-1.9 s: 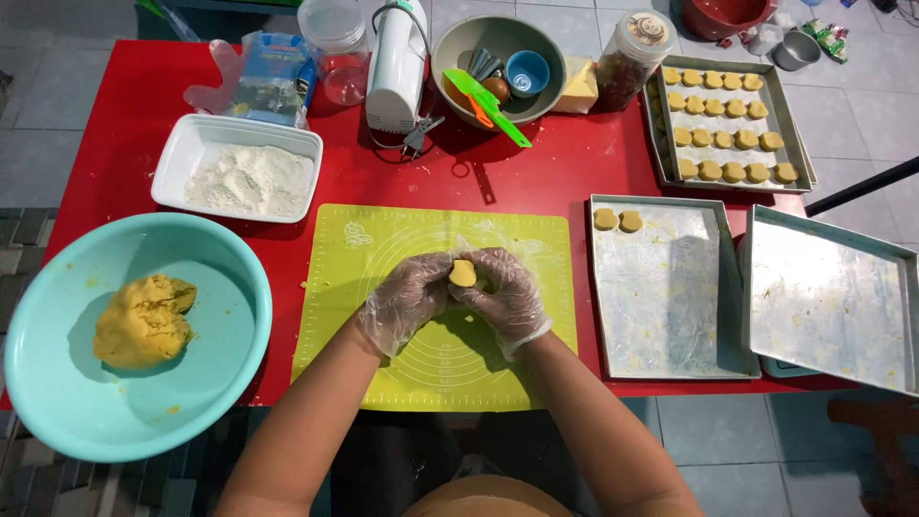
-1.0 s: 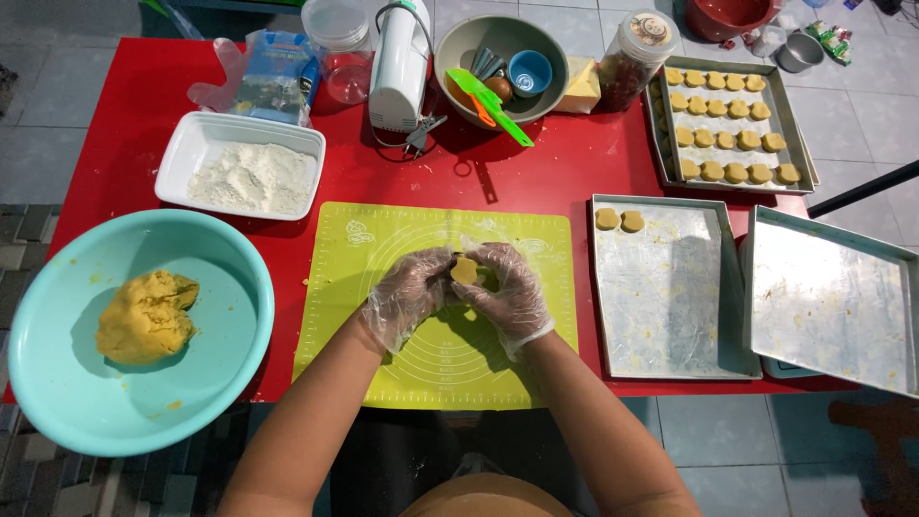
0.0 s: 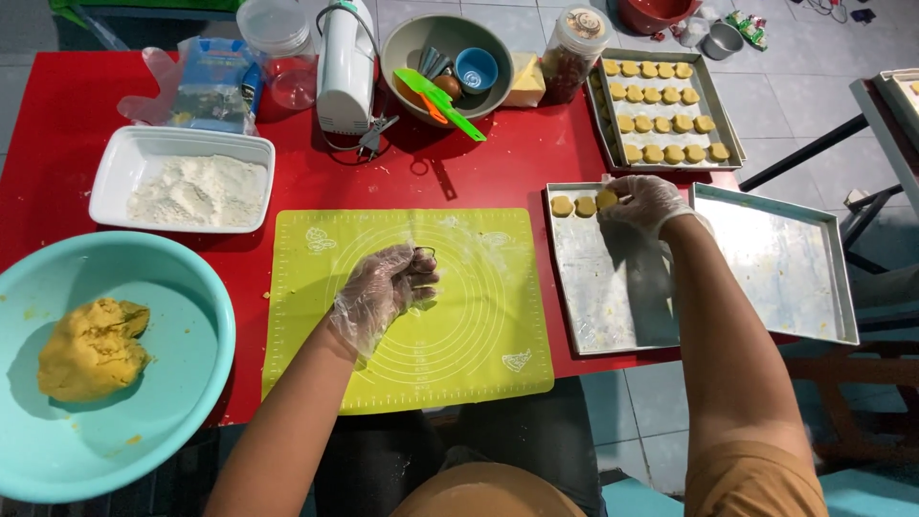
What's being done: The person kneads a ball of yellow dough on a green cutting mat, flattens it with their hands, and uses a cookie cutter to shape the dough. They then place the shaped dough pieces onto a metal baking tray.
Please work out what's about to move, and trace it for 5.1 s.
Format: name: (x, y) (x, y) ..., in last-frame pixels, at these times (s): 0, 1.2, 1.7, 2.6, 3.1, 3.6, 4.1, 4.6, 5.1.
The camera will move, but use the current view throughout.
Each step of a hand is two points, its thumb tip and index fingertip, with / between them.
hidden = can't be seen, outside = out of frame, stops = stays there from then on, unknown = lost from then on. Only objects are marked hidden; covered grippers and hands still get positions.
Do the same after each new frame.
small metal cookie cutter: (424, 258) (426, 257) (426, 256) (424, 255) (426, 256) (425, 255) (346, 220) (324, 303) (398, 328)
left hand: (411, 246)/(419, 252) (412, 244)/(423, 250) (412, 244)/(420, 250) (411, 245)/(419, 249) (411, 245)/(420, 248) (410, 243)/(419, 248) (325, 198)/(339, 210) (308, 287)/(321, 295) (395, 317)/(395, 311)
right hand: (604, 218)/(600, 190) (603, 218)/(600, 196) (660, 163)/(633, 175) (604, 180)/(614, 189) (624, 212)/(614, 186) (631, 197)/(623, 166) (472, 289)/(459, 263) (393, 307)/(391, 301) (399, 333)/(398, 324)

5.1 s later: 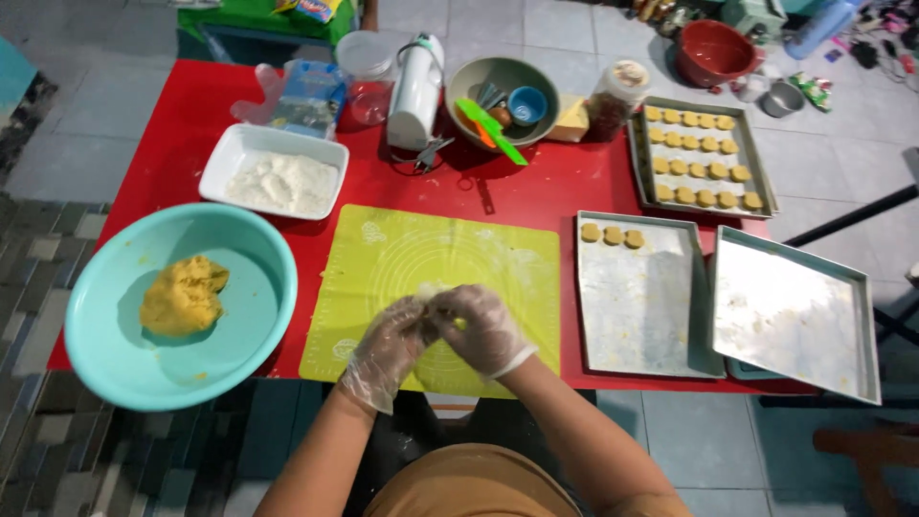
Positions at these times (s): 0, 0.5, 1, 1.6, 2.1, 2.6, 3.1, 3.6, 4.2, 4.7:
handful-sized ball of yellow dough: hidden hidden hidden hidden hidden (204, 262) (202, 252) (197, 245) (171, 236) (144, 229)
left hand: (426, 305)/(427, 301) (425, 306)/(434, 298) (428, 307)/(424, 306) (230, 283)/(172, 250) (224, 290)/(185, 286) (214, 273)/(194, 268) (213, 269)/(194, 239) (202, 265)/(189, 232) (190, 246)/(172, 230) (174, 237)/(149, 223)
right hand: (428, 319)/(428, 310) (484, 309)/(485, 296) (490, 317)/(492, 309) (482, 324)/(483, 316) stops

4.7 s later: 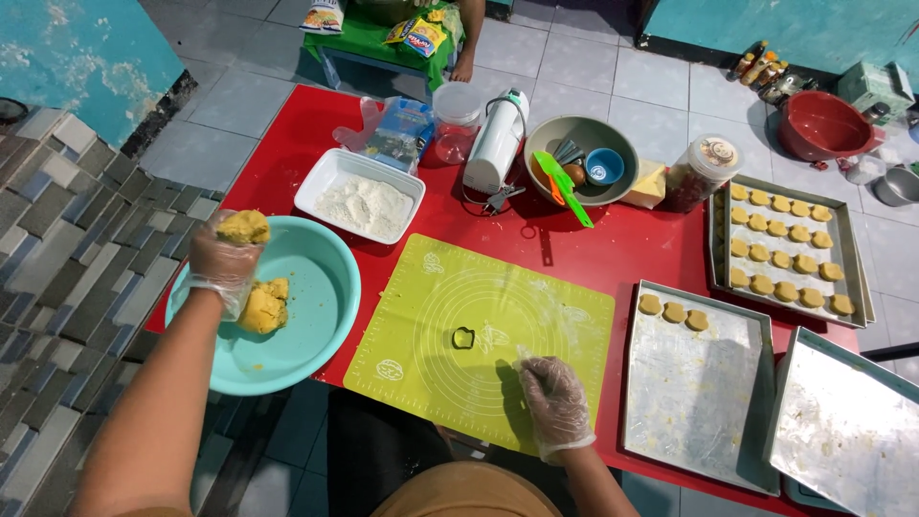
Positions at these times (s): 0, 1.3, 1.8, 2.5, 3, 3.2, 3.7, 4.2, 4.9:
handful-sized ball of yellow dough: (244, 228) (495, 345) (490, 372) (499, 397) (493, 401) (486, 361) (497, 363) (523, 372) (555, 374)
left hand: (265, 238)/(250, 224) (481, 324)/(509, 331) (510, 358)/(527, 334) (487, 354)/(523, 341) (518, 355)/(521, 350) (500, 335)/(507, 328) (488, 340)/(505, 331) (458, 318)/(515, 301) (464, 446)/(456, 373)
right hand: (524, 375)/(522, 365) (552, 339)/(498, 311) (512, 364)/(492, 343) (497, 386)/(498, 383) (499, 369)/(514, 320) (527, 359)/(533, 300) (471, 364)/(503, 297) (494, 355)/(496, 363) (557, 344)/(554, 352)

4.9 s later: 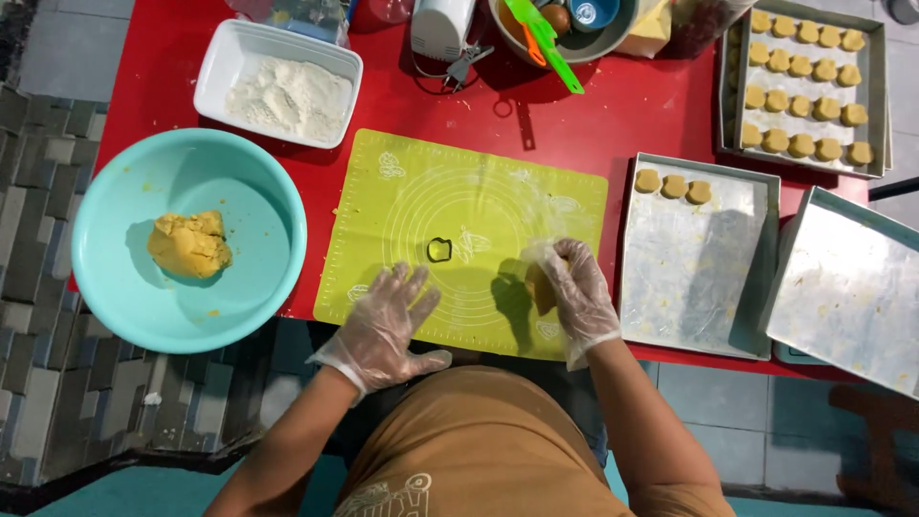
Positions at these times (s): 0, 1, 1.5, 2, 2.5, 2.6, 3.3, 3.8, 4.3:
handful-sized ball of yellow dough: (543, 284) (512, 259) (537, 256) (493, 309) (484, 309) (505, 296) (544, 173) (567, 206) (451, 316)
left hand: (452, 368)/(434, 292) (469, 320)/(443, 257) (471, 323)/(444, 260) (459, 329)/(445, 263) (458, 326)/(448, 262) (465, 325)/(445, 263) (466, 321)/(441, 260) (458, 316)/(438, 257) (426, 273)/(470, 267)
right hand: (542, 251)/(540, 259) (494, 246)/(507, 256) (515, 238)/(525, 235) (485, 284)/(490, 272) (459, 304)/(469, 294) (500, 259)/(494, 252) (521, 151)/(529, 153) (577, 161)/(554, 166) (423, 324)/(433, 284)

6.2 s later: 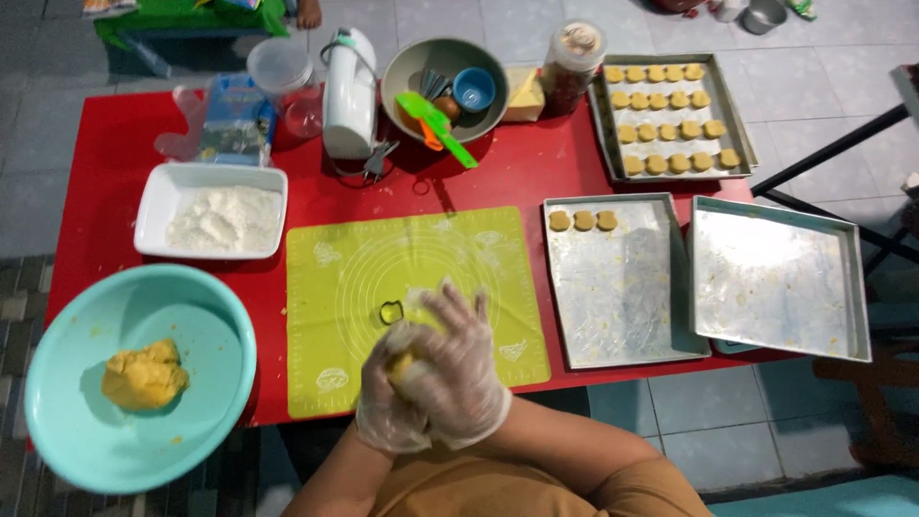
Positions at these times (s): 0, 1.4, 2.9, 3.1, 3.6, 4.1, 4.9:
handful-sized ball of yellow dough: (406, 366) (399, 367) (418, 354) (415, 367) (480, 312) (461, 292) (404, 302)
left hand: (420, 315)/(441, 309) (386, 314)/(332, 341) (386, 296)/(433, 316) (415, 324)/(382, 334) (384, 320)/(384, 278) (385, 320)/(374, 306) (355, 326)/(354, 299)
right hand: (403, 363)/(396, 336) (444, 350)/(418, 307) (437, 358)/(408, 313) (406, 381)/(380, 332) (503, 260)/(462, 272) (461, 251)/(441, 262) (352, 252)/(366, 238)

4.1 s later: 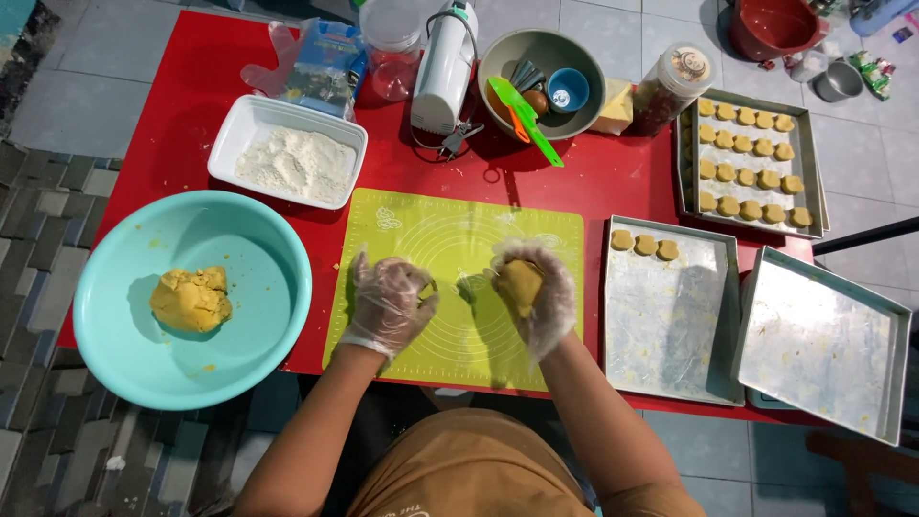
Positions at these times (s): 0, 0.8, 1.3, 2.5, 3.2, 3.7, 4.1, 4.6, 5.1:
small metal cookie cutter: (427, 290) hidden hidden hidden (405, 283) stops
handful-sized ball of yellow dough: (520, 286) (456, 282) (441, 274) (465, 288) (470, 282) (471, 279) (463, 279) (476, 296) (464, 287)
left hand: (431, 296)/(423, 280) (402, 295)/(407, 268) (395, 274)/(391, 274) (417, 289)/(410, 260) (520, 280)/(504, 222) (528, 277)/(525, 221) (557, 291)/(542, 227) (474, 229)/(481, 202) (486, 228)/(483, 202)
right hand: (531, 245)/(505, 252) (424, 222)/(436, 211) (379, 261)/(396, 217) (576, 276)/(541, 242) (578, 311)/(550, 276) (584, 311)/(557, 274) (587, 314)/(557, 277) (600, 312)/(573, 274) (592, 311)/(566, 271)

